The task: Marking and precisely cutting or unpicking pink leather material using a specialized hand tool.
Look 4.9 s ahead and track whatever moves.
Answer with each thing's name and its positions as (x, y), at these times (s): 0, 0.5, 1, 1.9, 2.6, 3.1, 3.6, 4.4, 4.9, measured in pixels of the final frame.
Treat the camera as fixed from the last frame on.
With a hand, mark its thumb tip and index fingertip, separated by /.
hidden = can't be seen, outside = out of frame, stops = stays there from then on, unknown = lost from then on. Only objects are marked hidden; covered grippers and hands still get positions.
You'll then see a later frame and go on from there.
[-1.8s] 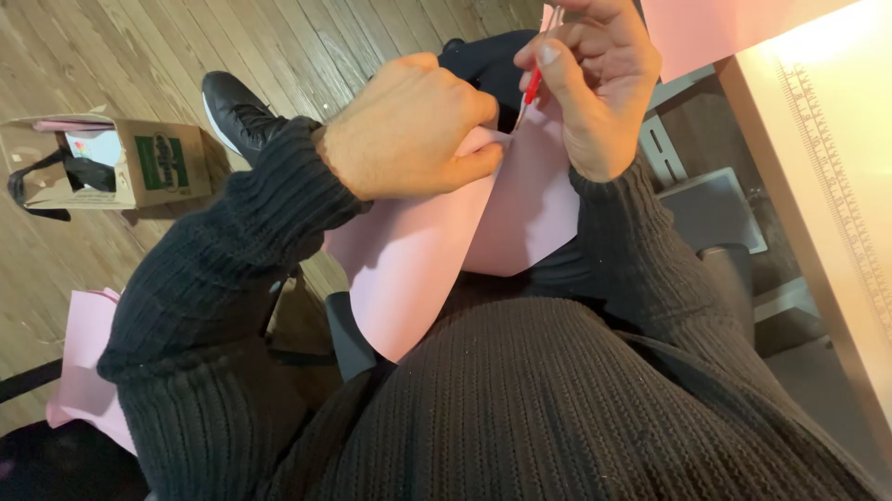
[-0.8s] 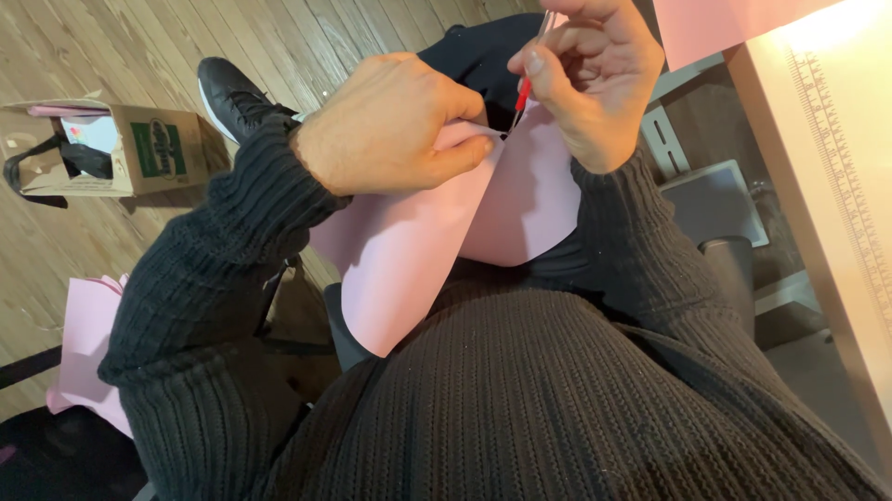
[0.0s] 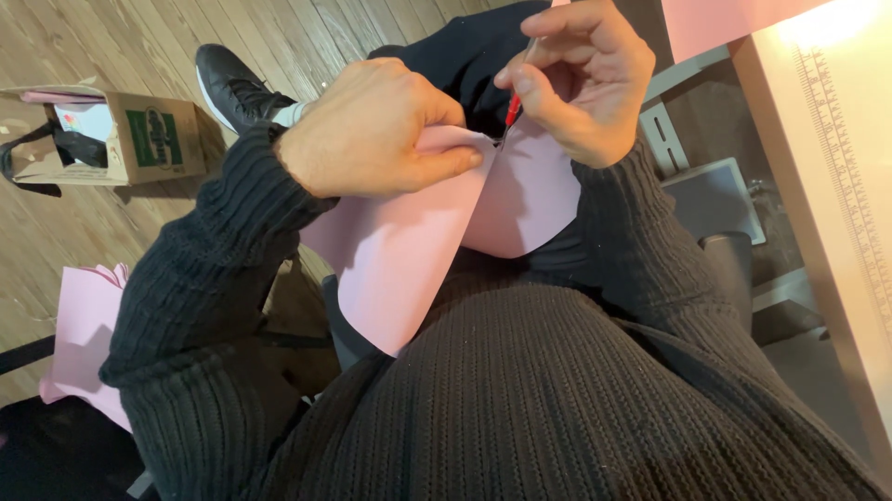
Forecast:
stitched pink leather piece: (457, 213) (455, 212) (472, 162) (427, 138) (418, 119) (412, 120) (418, 126) (427, 123) (430, 119)
red seam ripper: (519, 95) (526, 102) (576, 18) (536, 22) (534, 41) (506, 62) (532, 51) (549, 50) (547, 50)
left hand: (470, 158)/(431, 149) (458, 157)/(432, 143) (459, 88)/(455, 40) (289, 110)/(272, 97) (294, 65)/(285, 54) (307, 79)/(297, 74) (305, 75)/(296, 69) (306, 83)/(289, 69) (311, 80)/(290, 69)
right hand: (521, 70)/(535, 27) (540, 74)/(550, 43) outside/(604, 1) outside/(548, 6) (568, 5)/(544, 12) (552, 37)/(530, 29) (557, 4)/(539, 32) (575, 9)/(551, 37) (568, 10)/(543, 32)

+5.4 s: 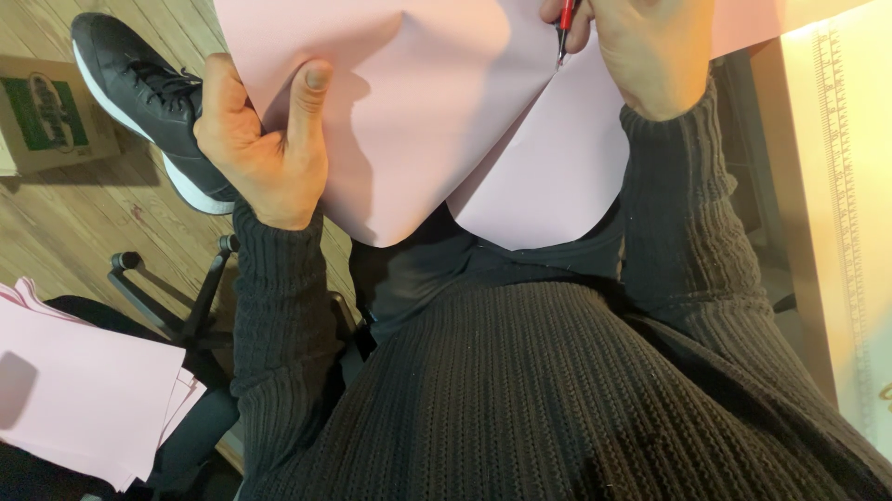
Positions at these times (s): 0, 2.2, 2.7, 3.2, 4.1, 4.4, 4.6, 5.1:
red seam ripper: (567, 15) (573, 18) (578, 36) (582, 54) (566, 16) stops
left hand: (320, 72)/(286, 63) (330, 82)/(283, 57) (337, 81)/(290, 70) (325, 76)/(286, 72) (318, 88)/(284, 80) stops
right hand: outside/(567, 14) outside/(577, 29) unknown

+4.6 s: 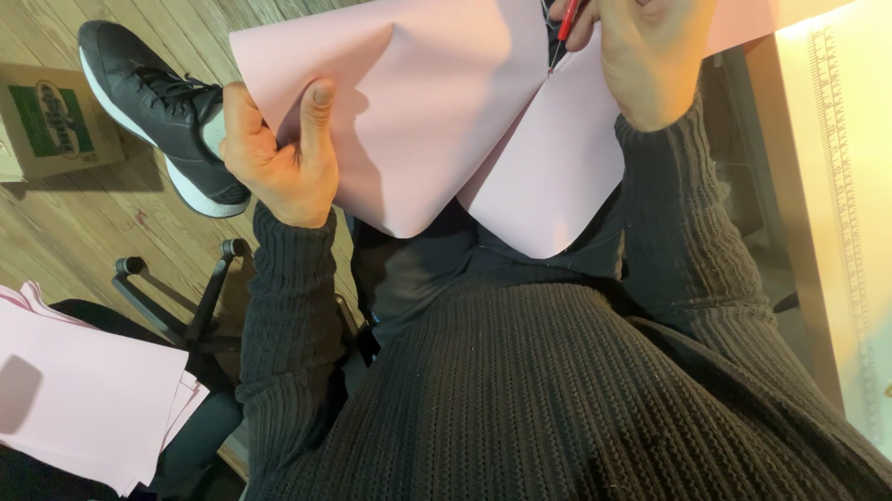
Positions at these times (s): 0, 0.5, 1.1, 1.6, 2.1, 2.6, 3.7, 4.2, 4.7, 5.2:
stitched pink leather piece: (452, 109) (452, 110) (454, 109) (452, 109) (460, 111) (461, 123) (446, 100) (448, 99) (438, 96) (433, 96)
red seam ripper: (569, 21) (570, 20) (574, 19) (573, 21) (599, 10) outside outside (575, 5) (576, 7) (558, 20)
left hand: (324, 91)/(290, 85) (327, 92)/(292, 86) (329, 87)/(292, 75) (326, 87)/(289, 77) (323, 81)/(289, 68) (312, 95)/(292, 83) (307, 96)/(272, 85) (304, 103)/(262, 95) (291, 99)/(251, 98) (285, 99)/(248, 98)
right hand: outside/(573, 4) outside outside outside unknown

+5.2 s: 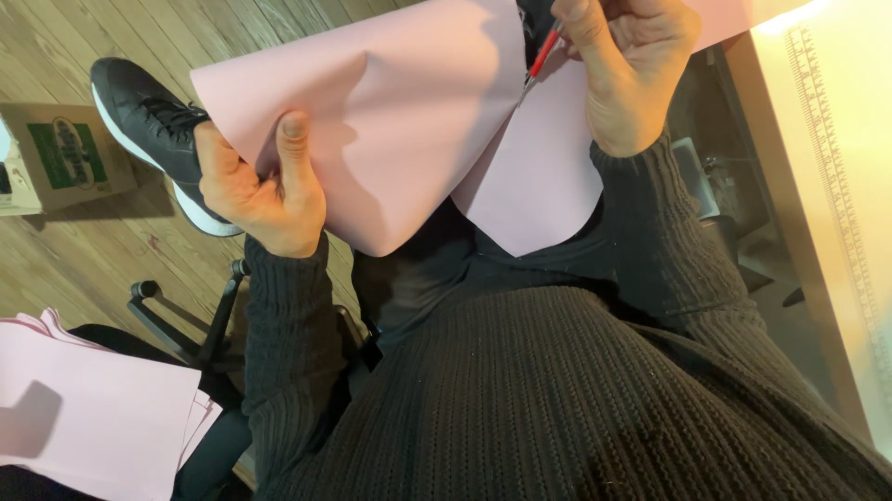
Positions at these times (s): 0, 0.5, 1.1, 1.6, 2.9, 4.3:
red seam ripper: (545, 52) (548, 53) (546, 59) (548, 69) (550, 67) (536, 86)
left hand: (293, 120)/(259, 118) (288, 118)/(256, 114) (290, 116)/(256, 113) (294, 107)/(259, 109) (289, 88)/(250, 71) (286, 76)/(251, 68)
right hand: (576, 11)/(570, 1) (590, 6)/(581, 1) (577, 11)/outside (574, 33)/(586, 11) (599, 24)/(583, 14) (572, 39)/(556, 22)

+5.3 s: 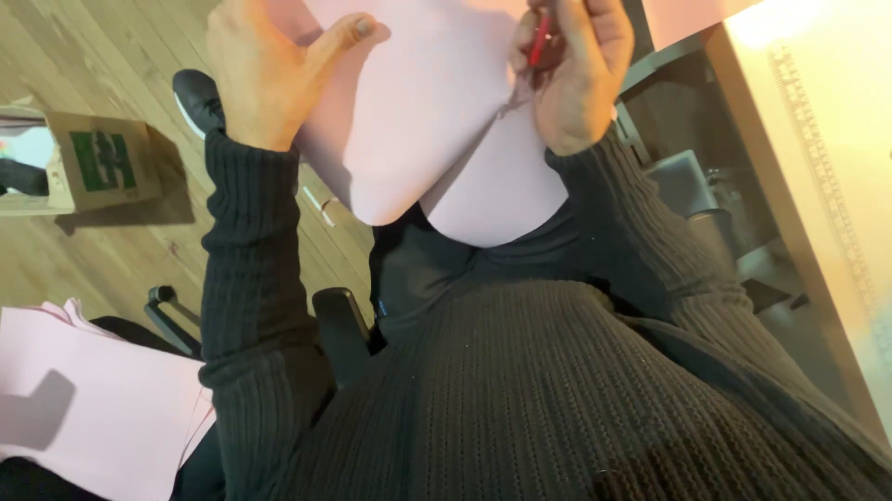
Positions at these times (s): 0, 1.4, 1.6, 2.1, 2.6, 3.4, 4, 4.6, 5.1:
stitched pink leather piece: (439, 111) (451, 99) (469, 114) (496, 147) (485, 150) (499, 153) (501, 153) (496, 152) (494, 167)
red seam ripper: (539, 39) (589, 53) (568, 82) (582, 81) (532, 108) (507, 147) (506, 152) (497, 151) (491, 161)
left hand: (369, 41)/(294, 26) (395, 182)/(354, 147) (371, 88)/(363, 63) (429, 118)/(401, 73) (461, 187)/(450, 123) (469, 195)/(432, 110) (477, 197)/(432, 112) (476, 192)/(436, 116) (475, 194)/(442, 121)
right hand: (580, 2)/outside (607, 24)/outside (593, 40)/(578, 11) (624, 51)/(606, 43) (579, 73)/(563, 76) (545, 139)/(553, 125) (546, 146)/(561, 133) (533, 142)/(544, 130) (501, 162)/(499, 149)

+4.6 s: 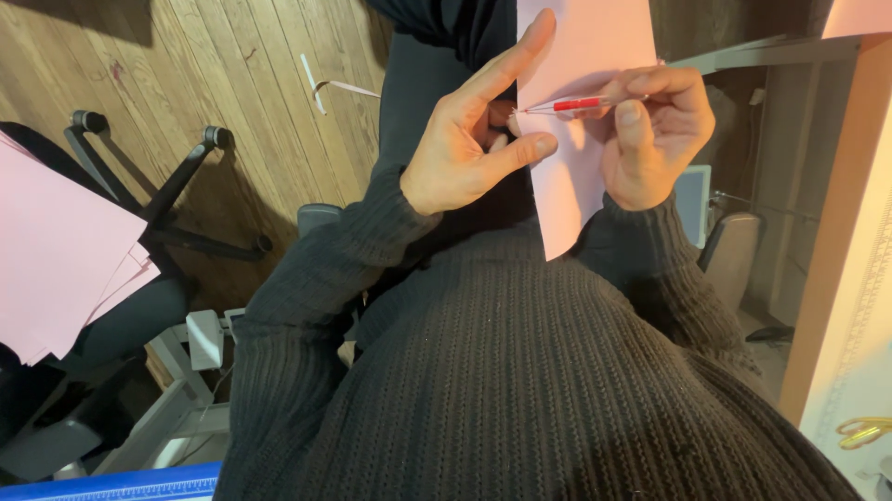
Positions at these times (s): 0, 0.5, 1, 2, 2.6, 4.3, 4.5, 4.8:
stitched pink leather piece: (585, 106) (574, 122) (572, 126) (559, 165) (548, 110) (510, 103) (508, 136) (525, 166)
red seam ripper: (578, 103) (563, 112) (548, 121) hidden outside hidden hidden outside
left hand: (548, 148)/(535, 40) (549, 151)/(540, 50) (550, 148)/(547, 61) (515, 91)/(468, 8) (518, 51)/(513, 58) unknown
right hand: (630, 106)/(639, 93) (574, 116)/(579, 101) (556, 125)/(558, 107) outside outside outside outside outside

